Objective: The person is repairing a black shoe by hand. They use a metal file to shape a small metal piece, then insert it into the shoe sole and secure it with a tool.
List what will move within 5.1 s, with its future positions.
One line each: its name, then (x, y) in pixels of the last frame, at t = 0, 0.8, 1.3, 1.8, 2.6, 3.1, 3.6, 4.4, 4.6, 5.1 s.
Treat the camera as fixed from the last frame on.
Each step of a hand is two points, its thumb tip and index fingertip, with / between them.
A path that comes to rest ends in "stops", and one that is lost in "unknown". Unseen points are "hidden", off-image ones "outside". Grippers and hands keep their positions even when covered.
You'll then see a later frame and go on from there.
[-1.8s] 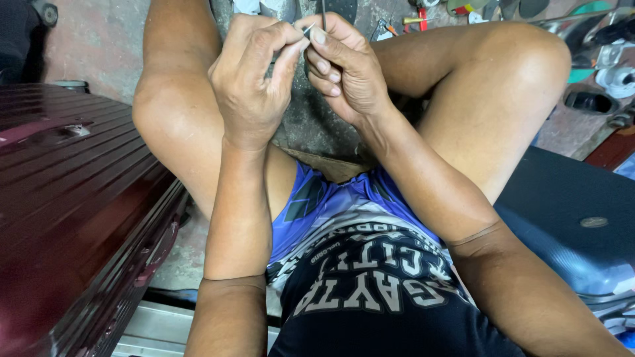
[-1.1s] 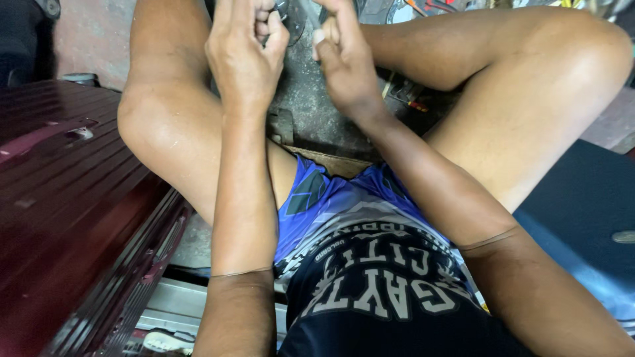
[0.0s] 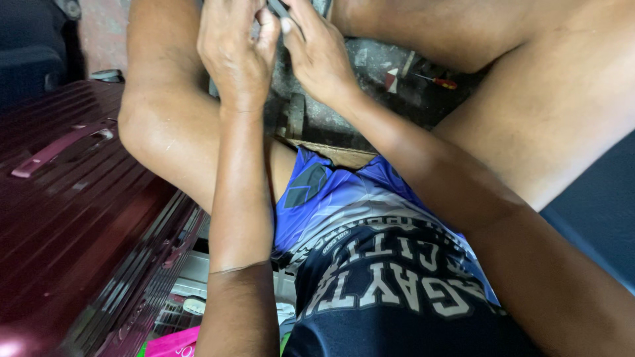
flat metal file: (278, 9) (257, 5) (272, 9) (271, 9) (274, 6) hidden hidden hidden hidden hidden
left hand: (262, 11)/(257, 2) (257, 8)/(248, 3) (256, 10)/(249, 5) (260, 11)/(251, 9) (263, 16)/(256, 9) outside (216, 9)/(210, 1) outside outside outside
right hand: (289, 29)/outside (282, 23)/outside (290, 31)/outside (285, 19)/outside (286, 18)/outside (476, 25)/(474, 19) outside outside outside outside

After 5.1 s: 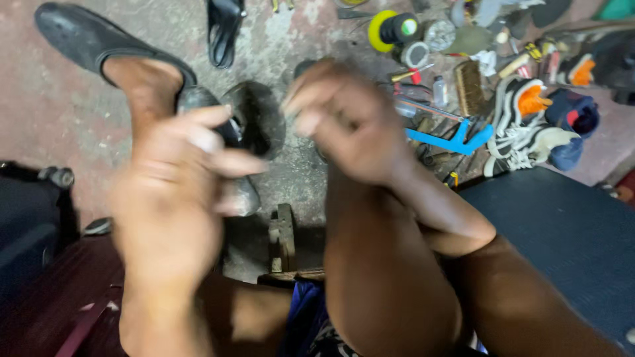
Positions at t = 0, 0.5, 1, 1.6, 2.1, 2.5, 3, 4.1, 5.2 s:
small metal heel-tip pin: hidden (310, 56) (307, 85) outside (198, 341) (204, 326) hidden (252, 273) (250, 286)
black high-heeled shoe: (224, 30) (221, 26) (177, 15) (110, 234) (165, 215) (181, 204) (175, 214) (221, 208) (212, 243)
left hand: (189, 149)/(205, 130) (239, 73)/(182, 26) (191, 35)/(191, 27) (141, 334)/(151, 302) (180, 304)/(188, 287) (195, 288)/(197, 271) (184, 293)/(194, 283) (173, 307)/(206, 256) (149, 355)/(196, 287)
right hand: (301, 124)/(302, 117) (316, 66)/(315, 56) (314, 91)/(313, 76) outside (214, 338)/(202, 343) (222, 324)/(210, 331) (222, 325)/(213, 303) (250, 289)/(280, 273) (251, 289)/(275, 299)

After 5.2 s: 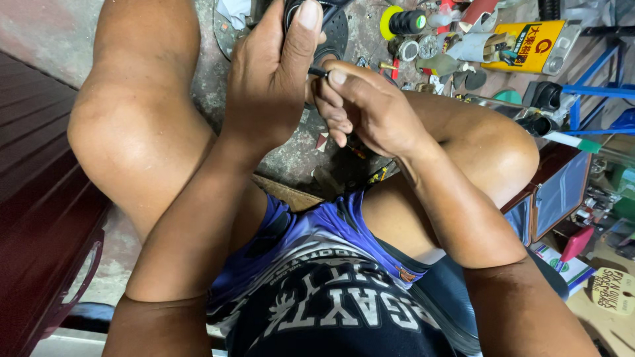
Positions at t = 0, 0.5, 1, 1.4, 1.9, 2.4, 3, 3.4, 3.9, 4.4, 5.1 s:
small metal heel-tip pin: (327, 74) (324, 78) (326, 69) (326, 58) (329, 58) (331, 72) (337, 52) (353, 43) (344, 37) (339, 49) (454, 7)
black high-heeled shoe: (316, 10) (322, 17) (305, 16) (279, 14) (281, 16) (288, 17) (282, 16) outside (282, 6) outside outside
left hand: (311, 4)/(318, 16) (325, 25)/(321, 21) (312, 25)/(312, 18) (265, 5)/(300, 32) (273, 9)/(306, 39) (298, 20)/(314, 24) (294, 31)/(285, 9) outside/(324, 24) outside/(323, 39) outside/(314, 26) outside
right hand: (334, 73)/(337, 103) (336, 81)/(348, 111) (339, 63)/(349, 99) (344, 52)/(325, 95) (336, 60)/(344, 92) (346, 66)/(352, 100) (368, 30)/(350, 73) (368, 32)/(352, 71) (371, 27)/(347, 69) (349, 39)/(352, 62) outside/(446, 49)

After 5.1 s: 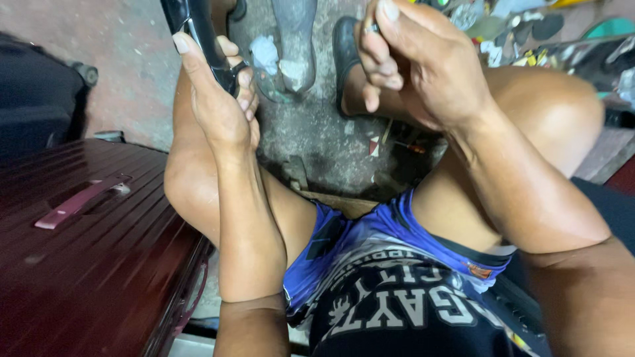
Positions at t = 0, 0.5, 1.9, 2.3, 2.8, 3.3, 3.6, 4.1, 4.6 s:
small metal heel-tip pin: (373, 29) (470, 10) (430, 90) (391, 222) (402, 269) (356, 221) (204, 191) (243, 106) (249, 103)
black high-heeled shoe: (196, 28) outside (314, 17) (314, 17) (314, 17) (314, 17) (314, 17) hidden hidden
left hand: (173, 49)/(231, 53) outside (390, 125)/(390, 89) (380, 228)/(374, 222) (395, 267)/(385, 259) (353, 219)/(339, 210) (206, 192)/(196, 191) (241, 113)/(233, 100) (243, 109)/(245, 98)
right hand: (390, 4)/(386, 61) outside/(467, 39) (472, 71)/(423, 112) (414, 231)/(396, 222) (421, 278)/(417, 263) (391, 221)/(378, 218) (468, 54)/(449, 68) (341, 115)/(357, 102) (339, 119)/(342, 120)

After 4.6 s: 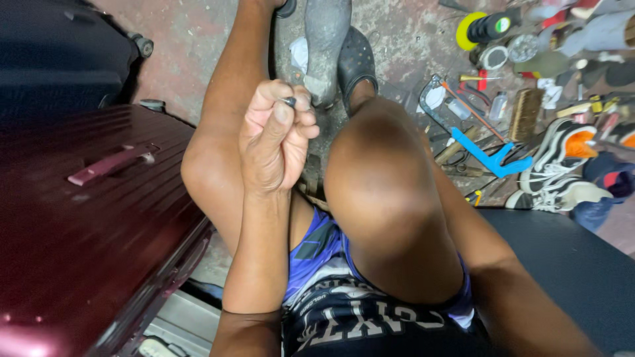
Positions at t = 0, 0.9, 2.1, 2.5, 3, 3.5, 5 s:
flat metal file: hidden (383, 46) (341, 14) (345, 32) (343, 29) (335, 22) (340, 24)
small metal heel-tip pin: (290, 101) hidden (334, 12) (336, 11) (333, 15) (330, 18) hidden
left hand: (282, 107)/(287, 94) (332, 26)/(324, 19) (328, 21)/(324, 4) (331, 14)/(325, 7) (326, 20)/(323, 13) (326, 21)/(321, 17) (325, 22)/(328, 24)
right hand: (388, 121)/(391, 123) (401, 66)/(396, 66) (370, 44)/(366, 25) (367, 62)/(364, 44) (358, 51)/(357, 35) (353, 49)/(351, 31) (365, 56)/(362, 40)

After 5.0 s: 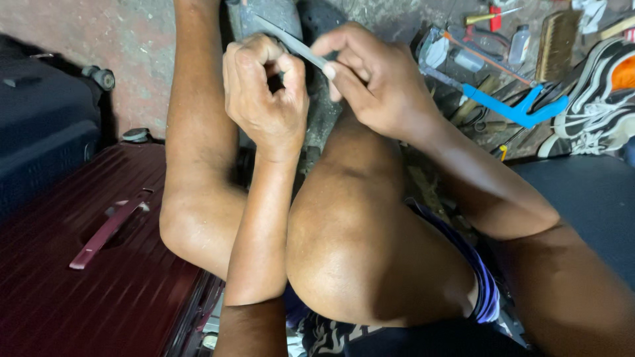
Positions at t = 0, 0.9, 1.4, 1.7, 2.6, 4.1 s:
flat metal file: (294, 44) (282, 10) (266, 28) (298, 50) (259, 26) (272, 28)
left hand: (273, 48)/(274, 57) (273, 47)/(272, 56) (273, 48)/(270, 57) (275, 49)/(273, 54) (271, 46)/(257, 54) (279, 46)/(275, 58)
right hand: (333, 74)/(325, 56) (306, 29)/(293, 8) (301, 52)/(293, 35) (325, 73)/(315, 54) (299, 49)/(288, 29) (300, 47)/(297, 30)

